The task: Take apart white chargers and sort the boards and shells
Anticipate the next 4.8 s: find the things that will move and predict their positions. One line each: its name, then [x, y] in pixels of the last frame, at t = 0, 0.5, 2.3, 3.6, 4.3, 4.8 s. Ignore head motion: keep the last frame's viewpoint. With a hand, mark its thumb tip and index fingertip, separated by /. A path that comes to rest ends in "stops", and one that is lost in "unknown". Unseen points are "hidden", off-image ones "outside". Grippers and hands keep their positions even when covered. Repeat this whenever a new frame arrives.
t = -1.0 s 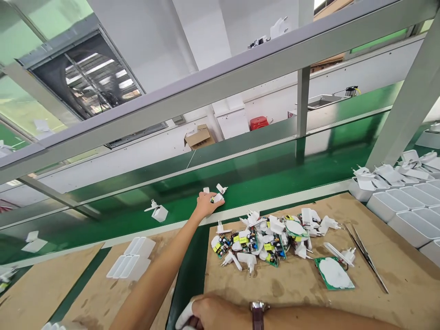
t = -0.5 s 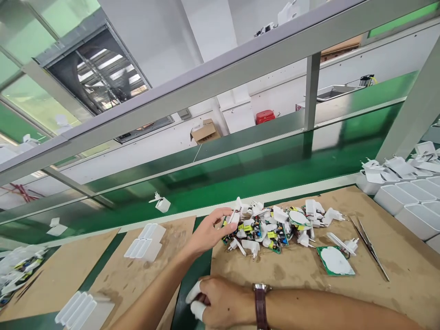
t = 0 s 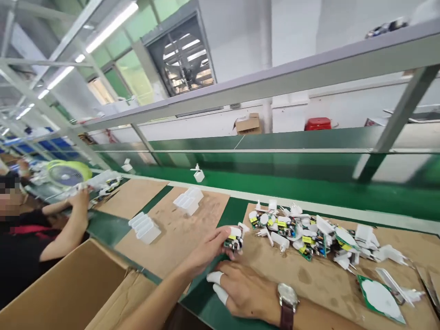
circuit board with white plug cap: [234, 239] [234, 260] [240, 251] [224, 263] stops
white charger shell: [180, 201] [180, 205] [224, 250] [219, 263] stops
left hand: [233, 228]/[243, 232] [194, 216]/[194, 210] [225, 258]/[219, 233] [220, 271]/[217, 244] stops
right hand: [218, 295]/[207, 287] [234, 269]/[221, 257] [244, 261]/[232, 236] [239, 276]/[222, 259] [239, 277]/[224, 253] [239, 276]/[223, 254]

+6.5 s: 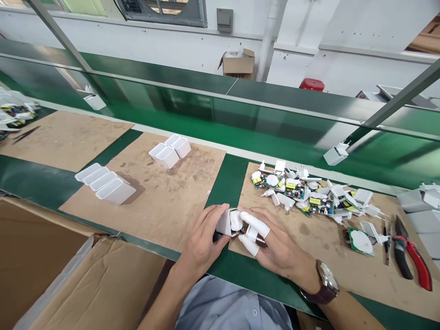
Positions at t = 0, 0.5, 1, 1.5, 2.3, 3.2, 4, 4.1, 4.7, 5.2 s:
circuit board with white plug cap: [238, 222] [231, 223] [213, 220] [209, 220] [208, 222] [226, 204] [217, 228] [218, 230] [226, 229] [232, 205]
white charger shell: [225, 222] [229, 218] [218, 220] [215, 218] [215, 221] [227, 208] [208, 223] [209, 224] [214, 225] [198, 227]
left hand: [226, 228]/[226, 206] [226, 231]/[226, 204] [216, 227]/[199, 194] [216, 231]/[189, 195] [209, 220]/[197, 200] [232, 218]/[225, 198] [209, 230]/[210, 206] [208, 231]/[212, 209] [215, 233]/[217, 209] [208, 232]/[202, 211]
right hand: [247, 237]/[242, 214] [253, 226]/[239, 213] [226, 233]/[211, 229] [228, 228]/[210, 223] [228, 228]/[213, 215] [233, 214]/[226, 209] [222, 241]/[214, 222] [224, 237]/[213, 227] [223, 244]/[220, 211] [233, 214]/[239, 210]

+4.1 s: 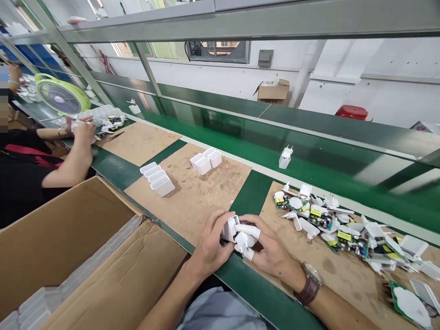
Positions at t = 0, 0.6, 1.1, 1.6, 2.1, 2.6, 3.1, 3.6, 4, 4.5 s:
circuit board with white plug cap: [238, 235] [246, 236] [255, 215] [256, 219] [245, 227] [244, 227] [244, 227] [246, 226] stops
white charger shell: [230, 228] [235, 229] [221, 228] [234, 220] [234, 224] stops
left hand: [228, 235]/[236, 215] [234, 239]/[240, 215] [228, 235]/[226, 214] [238, 230]/[234, 203] [233, 230]/[236, 210] [234, 231]/[237, 211] stops
right hand: [243, 244]/[236, 229] [240, 250]/[243, 217] [254, 224]/[260, 221] [261, 233]/[261, 208] [258, 240]/[247, 219] [262, 240]/[247, 221] [260, 239]/[247, 221] [258, 239]/[250, 218] [261, 240]/[250, 219] [263, 239]/[251, 216]

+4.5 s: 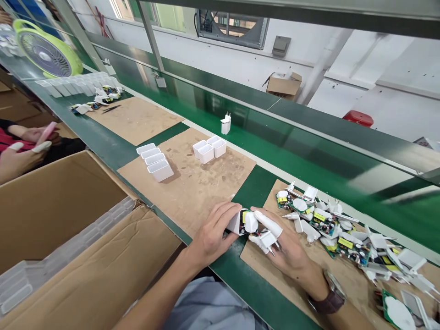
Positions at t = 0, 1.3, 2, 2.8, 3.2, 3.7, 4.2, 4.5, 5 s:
circuit board with white plug cap: [250, 222] [250, 222] [250, 222] [237, 217] [238, 207] [231, 216] [229, 216] [241, 207] [247, 210]
white charger shell: [236, 222] [236, 221] [237, 222] [238, 221] [234, 215] [235, 217] [234, 218] [240, 217] [247, 216]
left hand: [235, 226]/[242, 207] [239, 229]/[244, 207] [240, 230]/[246, 208] [231, 223]/[229, 193] [238, 235]/[220, 189] [229, 221]/[225, 194] [229, 218]/[225, 193] [241, 229]/[241, 203] [255, 227]/[252, 195]
right hand: [263, 238]/[256, 214] [266, 239]/[258, 214] [262, 238]/[257, 213] [245, 232]/[235, 221] [247, 225]/[238, 216] [243, 228]/[235, 212] [242, 227]/[233, 212] [248, 215]/[240, 206] [254, 216]/[244, 216]

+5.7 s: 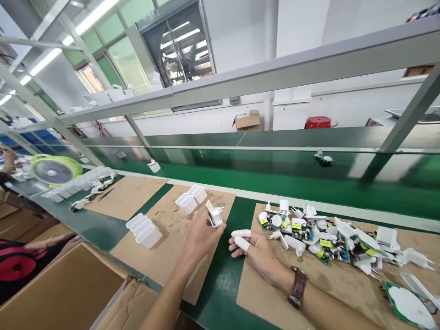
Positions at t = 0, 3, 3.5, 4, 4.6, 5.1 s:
circuit board with white plug cap: [216, 214] hidden hidden [178, 173] stops
white charger shell: [214, 218] hidden hidden [178, 178] stops
bunch of white shells: hidden outside outside outside [155, 188] [175, 197]
left hand: [221, 224]/[217, 217] outside outside outside [153, 193]/[157, 191] [175, 197]/[177, 191]

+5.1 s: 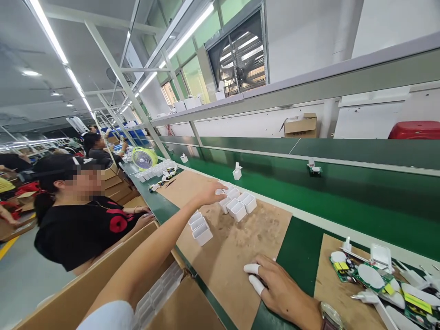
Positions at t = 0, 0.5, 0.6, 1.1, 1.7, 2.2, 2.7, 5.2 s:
row of four white shells: [199, 227] [202, 226] [209, 219] [215, 207] [216, 211] [216, 212] [216, 213] [242, 205]
bunch of white shells: [227, 196] [224, 196] [224, 196] [224, 191] [228, 193] [227, 194] [228, 194] [240, 192]
cluster of white shells: [241, 206] [241, 206] [241, 206] [241, 206] [237, 205] [238, 208] [239, 207] [258, 208]
left hand: [228, 197]/[228, 190] [205, 234]/[200, 206] [211, 224]/[205, 201] [221, 186]/[219, 182] [227, 189]/[224, 188] [228, 187]/[226, 186] [228, 187]/[227, 188] outside
right hand: [254, 277]/[244, 276] [253, 277]/[244, 275] [254, 277]/[244, 276] [251, 233]/[254, 214] [242, 216]/[243, 204] [246, 218]/[243, 207] [252, 202]/[245, 204] unknown

